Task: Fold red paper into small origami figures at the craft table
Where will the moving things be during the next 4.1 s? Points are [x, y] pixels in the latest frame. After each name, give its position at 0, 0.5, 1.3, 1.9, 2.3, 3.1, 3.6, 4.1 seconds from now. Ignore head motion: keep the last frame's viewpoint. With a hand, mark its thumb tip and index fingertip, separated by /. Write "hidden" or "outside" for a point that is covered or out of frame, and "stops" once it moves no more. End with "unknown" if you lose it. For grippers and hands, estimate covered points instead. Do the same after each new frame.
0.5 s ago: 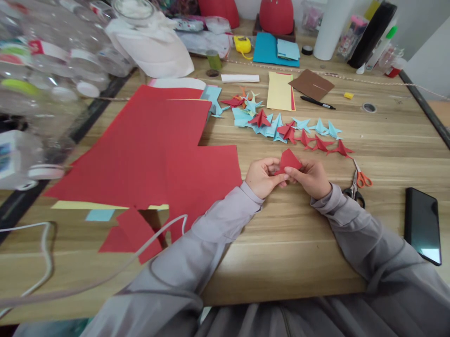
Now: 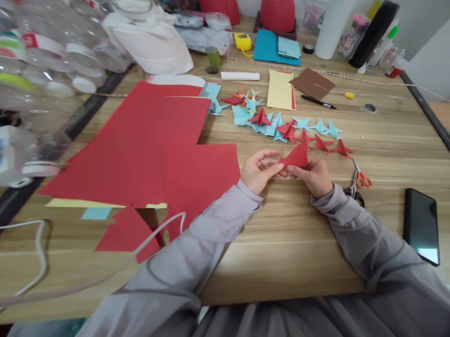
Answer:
small folded red paper: [297, 157] [300, 161] [290, 152] [294, 156] [297, 162] [302, 164] stops
left hand: [289, 166]/[279, 155] [289, 164]/[281, 163] [277, 156]/[270, 156] [286, 163]/[284, 150] [289, 166]/[286, 159] [291, 173]/[285, 172] [291, 167]/[283, 166] [293, 168]/[285, 164]
right hand: [286, 168]/[288, 169] [285, 171]/[289, 174] [302, 160]/[308, 165] [292, 162]/[302, 137] [287, 168]/[289, 164] [287, 173]/[288, 167] [288, 169]/[290, 165] [288, 170]/[289, 163]

